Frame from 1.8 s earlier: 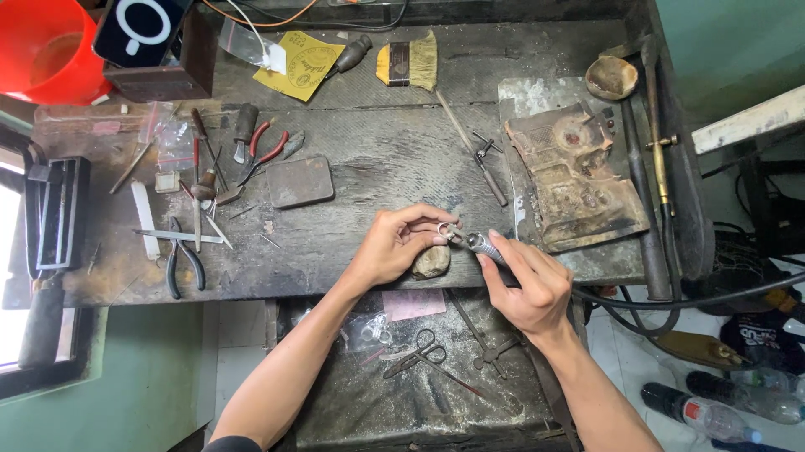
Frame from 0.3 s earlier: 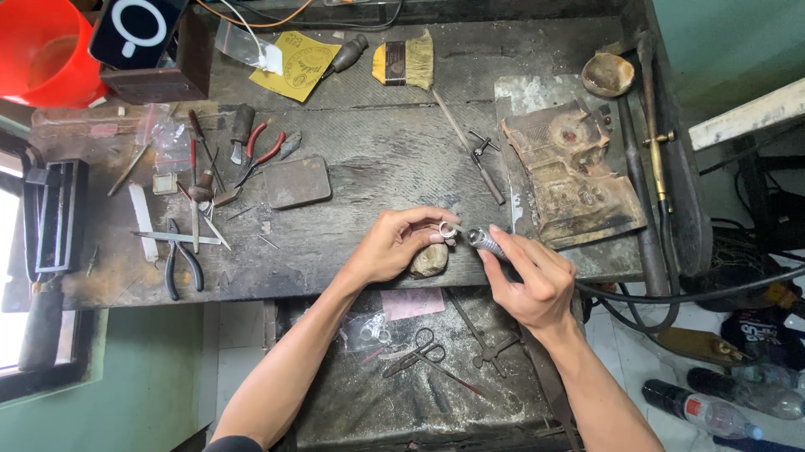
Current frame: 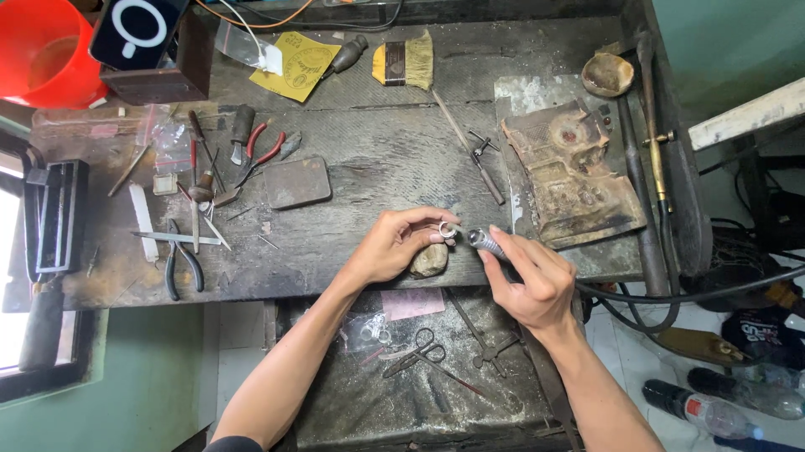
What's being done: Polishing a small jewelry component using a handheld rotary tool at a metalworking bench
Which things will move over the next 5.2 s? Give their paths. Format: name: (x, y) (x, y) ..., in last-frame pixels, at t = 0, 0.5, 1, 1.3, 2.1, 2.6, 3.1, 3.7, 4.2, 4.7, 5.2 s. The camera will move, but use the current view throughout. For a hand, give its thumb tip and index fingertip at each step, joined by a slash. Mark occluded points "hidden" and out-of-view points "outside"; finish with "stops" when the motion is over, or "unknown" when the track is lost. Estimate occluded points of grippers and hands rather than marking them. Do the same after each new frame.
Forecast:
left hand: (444, 235)/(456, 216) (443, 234)/(455, 215) (442, 235)/(454, 215) (444, 237)/(452, 216) (441, 238)/(440, 221) (440, 237)/(436, 220) (441, 228)/(450, 201) (442, 234)/(452, 210) stops

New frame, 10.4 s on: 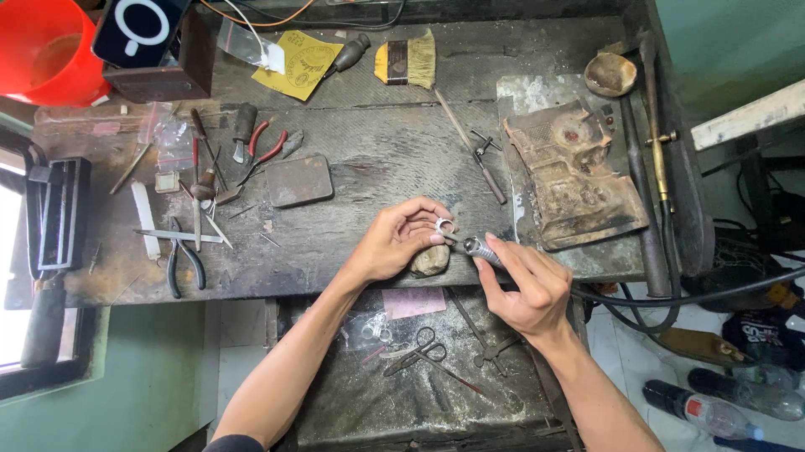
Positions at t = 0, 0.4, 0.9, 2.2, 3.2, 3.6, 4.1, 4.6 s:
metal rotary tool handpiece: (485, 252) (485, 252) (485, 252) (501, 240) stops
left hand: (444, 237)/(448, 214) (445, 239)/(449, 214) (444, 238)/(447, 214) (445, 240)/(440, 213) (443, 232)/(445, 205) (445, 231)/(442, 193) (440, 232)/(443, 207) (437, 218)/(442, 200)
right hand: (478, 254)/(486, 238) (478, 253)/(485, 238) (476, 254)/(482, 237) (492, 240)/(504, 225) (487, 242)/(501, 223) (488, 239)/(502, 221) (488, 241)/(501, 221) (490, 248)/(497, 227)

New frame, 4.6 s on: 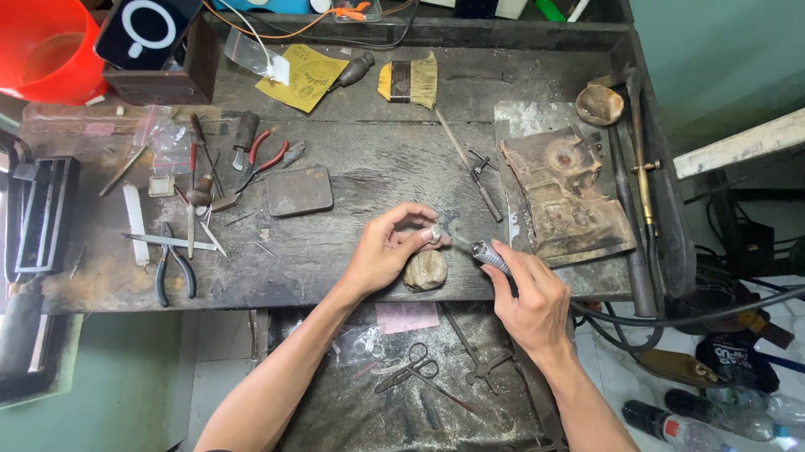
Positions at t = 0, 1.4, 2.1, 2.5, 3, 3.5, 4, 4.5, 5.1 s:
metal rotary tool handpiece: (492, 257) (477, 263) (476, 264) (476, 266) (478, 260) (474, 265) stops
left hand: (434, 233)/(440, 215) (439, 241)/(449, 229) stops
right hand: (485, 264)/(492, 243) (468, 266)/(474, 249) (468, 267)/(473, 249) (467, 269)/(473, 254) (471, 263)/(476, 245) (466, 268)/(472, 250) (469, 263)/(476, 246) (467, 266)/(473, 249) (465, 268)/(472, 253)

